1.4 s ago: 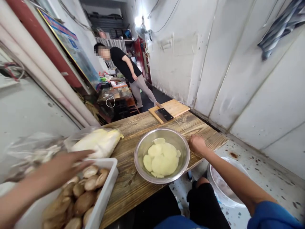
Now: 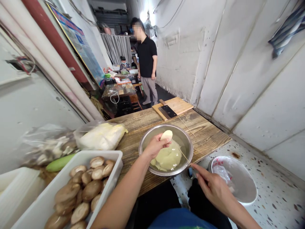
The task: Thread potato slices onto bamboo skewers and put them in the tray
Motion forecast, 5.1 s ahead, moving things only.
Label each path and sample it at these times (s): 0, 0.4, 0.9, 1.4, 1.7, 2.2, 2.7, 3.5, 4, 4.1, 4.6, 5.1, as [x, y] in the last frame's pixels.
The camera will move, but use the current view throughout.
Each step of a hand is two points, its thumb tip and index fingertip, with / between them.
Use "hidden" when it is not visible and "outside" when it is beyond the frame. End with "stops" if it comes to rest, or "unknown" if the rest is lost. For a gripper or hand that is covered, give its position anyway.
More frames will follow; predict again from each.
pair of bamboo skewers: [186, 159] [185, 158] [182, 157] [182, 157] [181, 157] [179, 154] [178, 156] [179, 157] [179, 146] [178, 148] [179, 143] [189, 134]
oval potato slice: [166, 136] [169, 135] [169, 134] [169, 135] [168, 136] [170, 136] [169, 138] [172, 138] [178, 141] [175, 137] [179, 140] [193, 140]
left hand: [171, 138]/[170, 136] [171, 136]/[171, 135] [169, 136]/[168, 136] [168, 137]/[168, 138] [168, 138]/[168, 140] [169, 137]/[169, 138] [168, 135]/[168, 137] [170, 136]/[169, 137] [176, 137]/[175, 139] [172, 135]/[172, 136] [178, 137]/[178, 139] unknown
right hand: [198, 174]/[190, 164] [193, 169]/[186, 162] [191, 169]/[184, 161] [190, 168]/[183, 161] [188, 168]/[182, 160] [185, 164]/[179, 156] [184, 170]/[178, 159] [184, 168]/[182, 160] [184, 157]/[182, 151] [184, 159]/[181, 154] [187, 158]/[182, 157] [197, 154]/[193, 151]

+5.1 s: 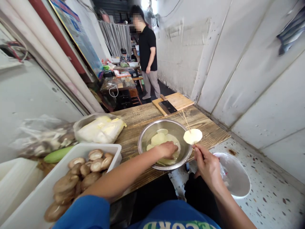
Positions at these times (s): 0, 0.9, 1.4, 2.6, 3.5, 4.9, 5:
pair of bamboo skewers: [189, 130] [180, 154] [181, 149] [178, 153] stops
oval potato slice: [193, 136] [182, 155] [184, 152] [180, 155] stops
right hand: [196, 150]/[192, 147] [190, 167]/[183, 164] [190, 165]/[185, 162] [188, 168]/[182, 164] [189, 169]/[182, 167] stops

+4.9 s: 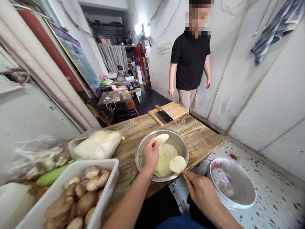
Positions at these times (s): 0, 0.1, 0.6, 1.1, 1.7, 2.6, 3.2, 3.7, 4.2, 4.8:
pair of bamboo skewers: [175, 162] [175, 162] [176, 160] [174, 160] [170, 150] [175, 153] [174, 150] [182, 140] [179, 151] [177, 157]
oval potato slice: [177, 164] [177, 163] [177, 161] [176, 163] [174, 157] [172, 149] [176, 151] [186, 144] [182, 155] [179, 160]
oval potato slice: [162, 138] [162, 138] [164, 138] [163, 139] [164, 141] [159, 138] [169, 142] [179, 134] [176, 146] [172, 151]
small potato slice: hidden hidden hidden hidden hidden hidden hidden hidden [162, 143] [160, 136]
left hand: [160, 141]/[160, 138] [161, 141]/[160, 137] [159, 136]/[159, 136] [161, 137]/[160, 136] [160, 138]/[160, 139] [155, 136]/[155, 137] [165, 139]/[165, 140] [175, 170]/[171, 164] [163, 144]/[160, 142] [162, 141]/[157, 138]
right hand: [187, 175]/[182, 180] [186, 175]/[181, 178] [185, 176]/[179, 169] [184, 178]/[178, 171] [173, 152]/[170, 156] [184, 160]/[182, 154] [183, 160]/[178, 161] [191, 154]/[186, 154] [189, 164]/[186, 168] [186, 168]/[183, 174]

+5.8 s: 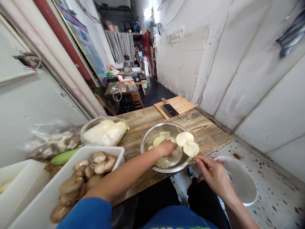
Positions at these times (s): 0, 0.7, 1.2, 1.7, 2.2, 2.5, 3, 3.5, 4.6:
pair of bamboo skewers: [189, 146] [180, 153] [181, 154] [179, 154] [180, 154] [180, 154] [180, 153] [179, 149] [179, 146]
oval potato slice: [191, 149] [182, 155] [182, 156] [181, 156] [182, 157] [182, 155] [182, 156] [181, 152] [181, 149]
oval potato slice: [185, 139] [175, 147] [176, 147] [174, 148] [175, 148] [175, 147] [175, 147] [175, 143] [174, 141]
left hand: [177, 147]/[173, 144] [164, 132]/[161, 131] [163, 132]/[160, 132] [163, 132]/[159, 134] [163, 131]/[159, 133] [163, 131]/[161, 133] [164, 131]/[163, 132] [165, 131]/[165, 131] [163, 129]/[163, 129]
right hand: [196, 158]/[191, 160] [189, 165]/[185, 170] [189, 165]/[185, 171] [188, 165]/[184, 172] [189, 165]/[184, 170] [188, 164]/[184, 171] [189, 165]/[184, 170] [188, 162]/[182, 165] [188, 159]/[184, 163]

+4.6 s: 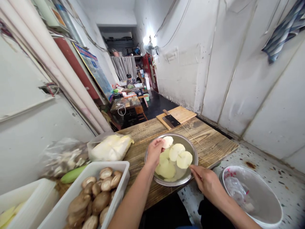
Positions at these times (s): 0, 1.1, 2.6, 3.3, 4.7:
pair of bamboo skewers: [182, 157] [186, 158] [179, 155] [173, 154] hidden
oval potato slice: [184, 160] [188, 159] [180, 156] [175, 155] hidden
oval potato slice: [177, 152] [180, 152] [172, 148] [167, 148] hidden
small potato slice: [167, 142] [168, 143] [164, 139] [159, 138] hidden
left hand: [166, 140]/[165, 141] [165, 143]/[164, 142] [164, 136]/[167, 135] [156, 134]/[160, 131] unknown
right hand: [192, 170]/[189, 175] [197, 167]/[191, 166] [187, 164]/[182, 165] [182, 164]/[177, 165] [200, 138]/[198, 137]

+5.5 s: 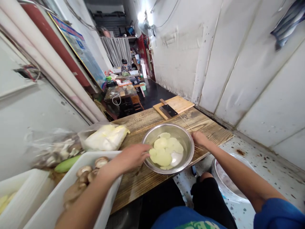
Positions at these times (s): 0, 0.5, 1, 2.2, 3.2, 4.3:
pair of bamboo skewers: [188, 125] [194, 126] [184, 147] [182, 148] [178, 142] [176, 140]
oval potato slice: hidden hidden [163, 132] [160, 132] [166, 135] [172, 136]
left hand: [149, 156]/[149, 152] [178, 152]/[178, 147] [165, 133]/[164, 129] [160, 133]/[160, 133] [164, 136]/[166, 135] [168, 132]/[170, 133]
right hand: [189, 139]/[190, 135] [204, 135]/[201, 134] [193, 153]/[188, 151] [192, 156]/[185, 153] [182, 149]/[178, 148] [180, 146]/[176, 146]

